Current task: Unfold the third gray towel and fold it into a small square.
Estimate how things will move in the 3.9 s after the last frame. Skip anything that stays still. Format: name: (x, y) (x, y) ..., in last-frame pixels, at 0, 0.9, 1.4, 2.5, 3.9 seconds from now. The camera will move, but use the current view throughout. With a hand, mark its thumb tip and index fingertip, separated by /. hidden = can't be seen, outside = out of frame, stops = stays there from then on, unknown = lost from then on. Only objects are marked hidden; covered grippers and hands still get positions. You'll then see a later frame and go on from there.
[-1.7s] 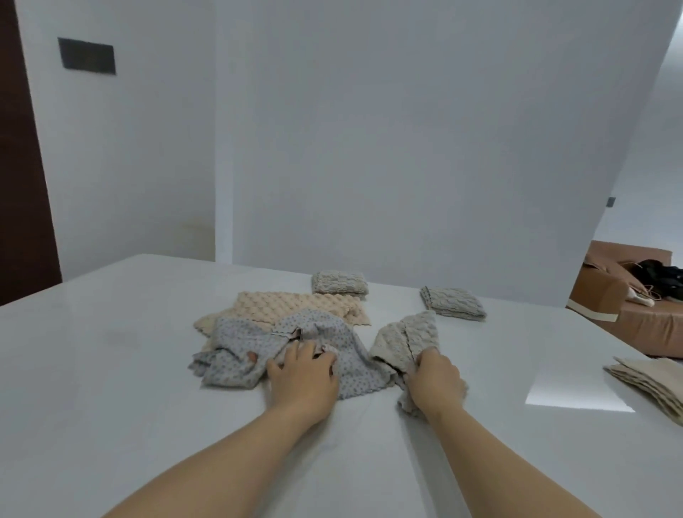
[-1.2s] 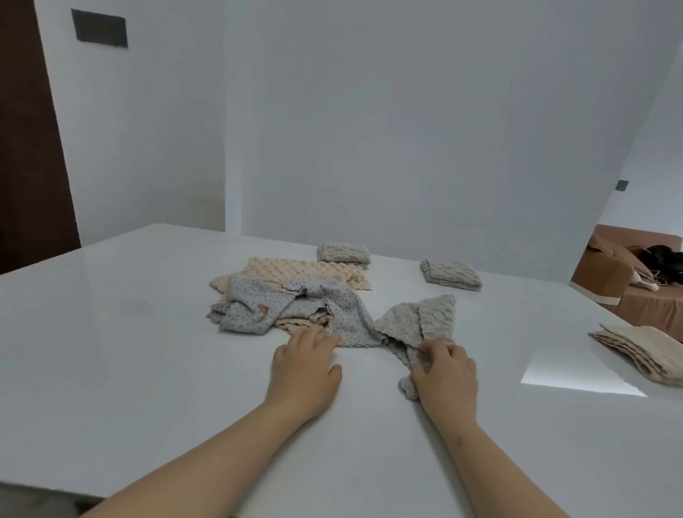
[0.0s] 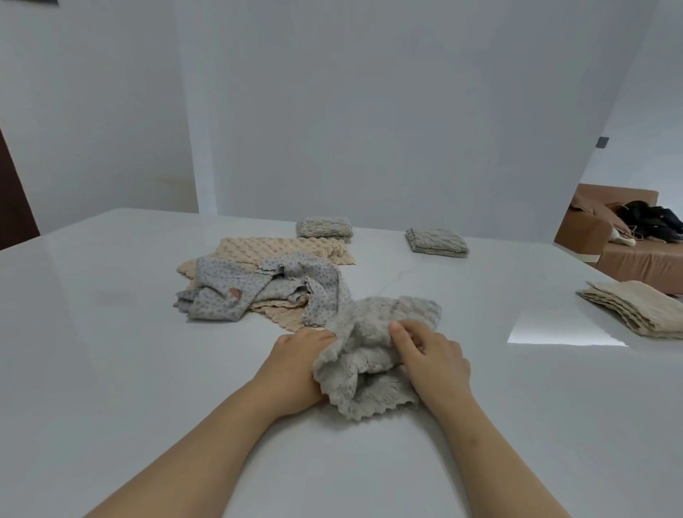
gray textured towel: (371, 356) (361, 393) (359, 379) (337, 345) (326, 336)
left hand: (341, 362)/(340, 358) (332, 336)/(323, 347) (284, 302)/(282, 293) (275, 296)/(281, 277) (296, 384)/(294, 378)
right hand: (389, 320)/(385, 324) (395, 361)/(377, 340) (364, 300)/(388, 283) (403, 292)/(401, 264) (338, 416)/(334, 371)

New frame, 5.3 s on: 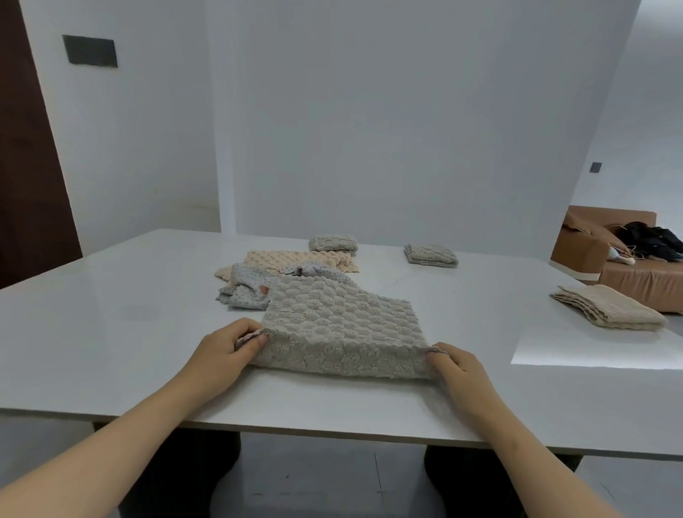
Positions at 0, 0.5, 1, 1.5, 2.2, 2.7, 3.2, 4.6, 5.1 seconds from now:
gray textured towel: (341, 331) (334, 360) (334, 352) (334, 345) stops
left hand: (265, 336)/(270, 344) (261, 347)/(260, 354) (259, 303)/(259, 314) (267, 297)/(261, 308) (269, 307)/(264, 312) (269, 310)/(269, 313) (270, 304)/(266, 306) (263, 300)/(265, 300) (262, 302)/(253, 297)
right hand: (429, 352)/(437, 371) (426, 354)/(426, 371) (418, 317)/(417, 332) (401, 308)/(407, 323) (401, 312)/(396, 311) (397, 318)/(400, 320) (400, 312)/(402, 317) (396, 305)/(392, 305) (402, 306)/(413, 327)

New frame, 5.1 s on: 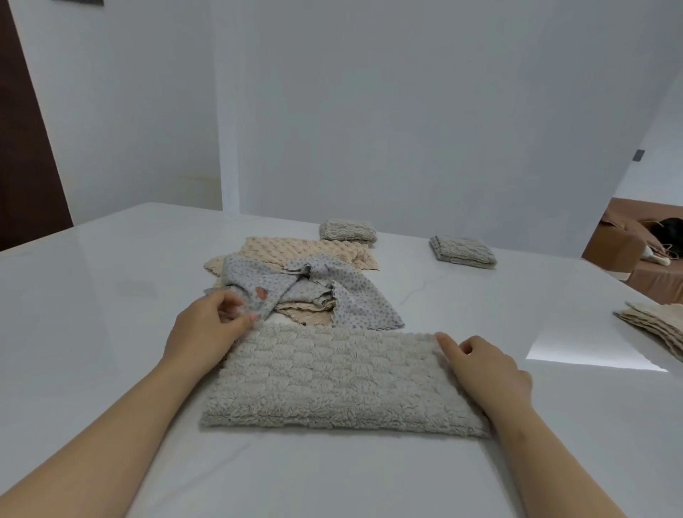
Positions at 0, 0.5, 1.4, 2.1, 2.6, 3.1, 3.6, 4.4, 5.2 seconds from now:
gray textured towel: (345, 378) (349, 383) (293, 374) (264, 378) (284, 370) (285, 371) (282, 374) (267, 280) (225, 196)
left hand: (258, 314)/(246, 306) (349, 380)/(340, 342) (233, 324)/(250, 327) (234, 315)/(256, 338) (269, 347)/(276, 321) (268, 356)/(276, 331) (262, 369)/(219, 365) (246, 265)/(238, 267) (207, 194)/(205, 189)
right hand: (442, 329)/(453, 357) (438, 385)/(466, 397) (345, 311)/(341, 276) (294, 303)/(288, 295) (294, 349)/(297, 321) (299, 364)/(304, 335) (304, 381)/(337, 391) (290, 283)/(314, 275) (238, 201)/(245, 191)

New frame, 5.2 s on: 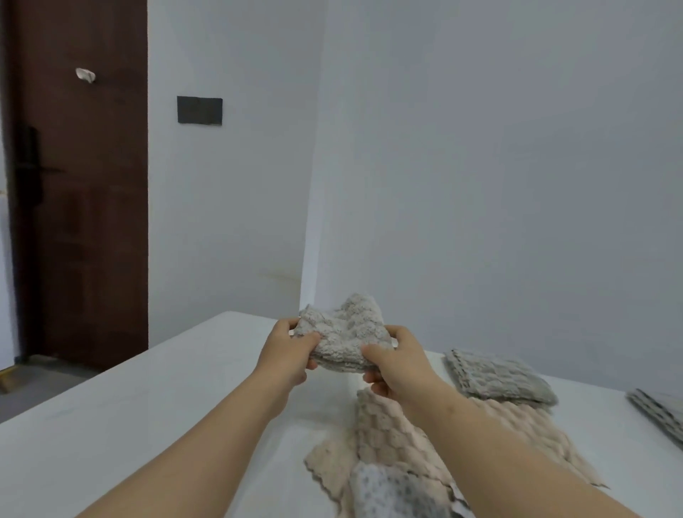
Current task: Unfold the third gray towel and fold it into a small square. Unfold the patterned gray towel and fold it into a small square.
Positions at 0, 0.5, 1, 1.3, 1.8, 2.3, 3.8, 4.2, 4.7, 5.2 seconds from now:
gray textured towel: (341, 334) (339, 358) (343, 350) (336, 349) (335, 347) (338, 352) stops
dotted gray towel with red motif: (400, 493) (400, 493) (400, 493) (400, 493) (400, 493) (400, 493) outside outside outside outside
left hand: (316, 330)/(312, 320) (314, 349)/(306, 333) (326, 359)/(332, 343) (323, 361)/(323, 342) (320, 368)/(319, 348) (313, 404)/(321, 386) outside outside outside outside
right hand: (362, 344)/(370, 327) (360, 376)/(360, 366) (367, 363)/(363, 361) (358, 372)/(358, 371) (357, 370)/(363, 351) (392, 410)/(387, 388) outside outside outside/(520, 487) outside

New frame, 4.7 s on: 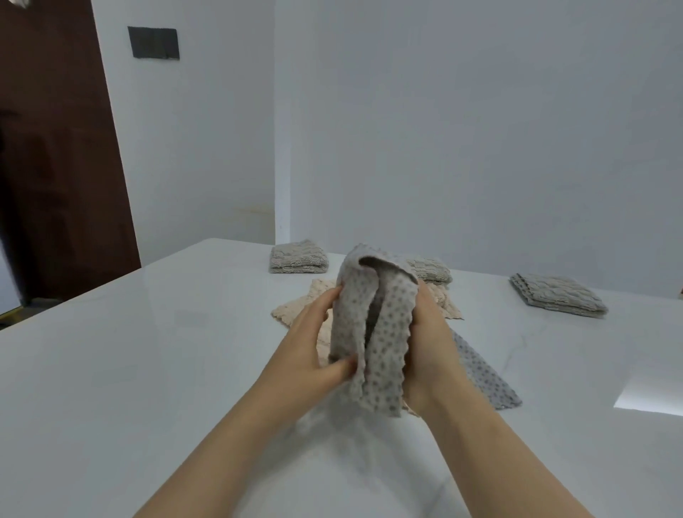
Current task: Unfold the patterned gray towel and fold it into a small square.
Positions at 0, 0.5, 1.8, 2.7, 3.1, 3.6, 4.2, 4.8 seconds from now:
dotted gray towel with red motif: (374, 331) (362, 340) (358, 405) (364, 402) (368, 433) (376, 463) (368, 492) (358, 479)
left hand: (369, 352)/(357, 277) (333, 300)/(332, 288) (314, 346)/(298, 315) (278, 516)/outside outside (373, 495)/(364, 406) (387, 443)/(371, 409) (362, 398)/(367, 373)
right hand: (380, 281)/(360, 278) (406, 262)/(361, 261) (422, 333)/(443, 317) outside outside (481, 488)/(470, 487) (466, 444)/(458, 452) (462, 443)/(454, 448)

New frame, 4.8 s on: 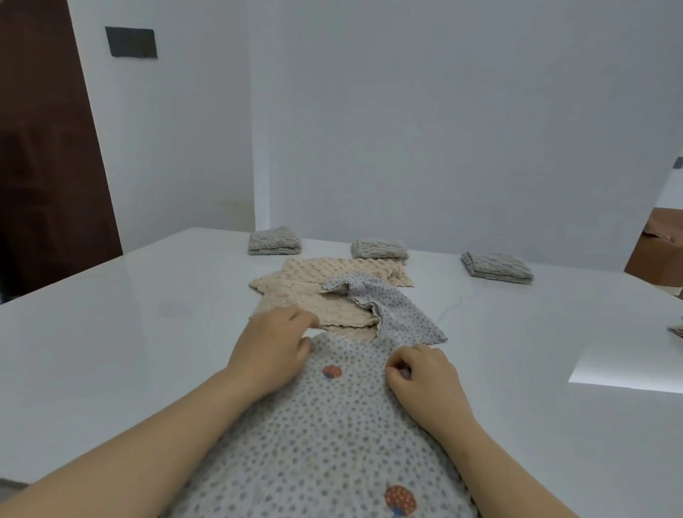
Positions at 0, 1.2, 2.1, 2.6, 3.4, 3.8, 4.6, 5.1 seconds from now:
dotted gray towel with red motif: (331, 433) (335, 431) (333, 453) (323, 459) (329, 385) (335, 373) (336, 378) (335, 379)
left hand: (314, 331)/(321, 317) (323, 399)/(319, 359) outside/(293, 457) (227, 513)/(250, 505) (264, 333)/(264, 334) (273, 326)/(269, 329) (269, 334)/(275, 326) (278, 341)/(276, 341)
right hand: (390, 361)/(384, 365) (374, 399)/(379, 360) outside/(391, 465) outside/(387, 499) (409, 354)/(405, 358) (407, 342)/(405, 346) (400, 357)/(404, 358) (395, 355)/(397, 355)

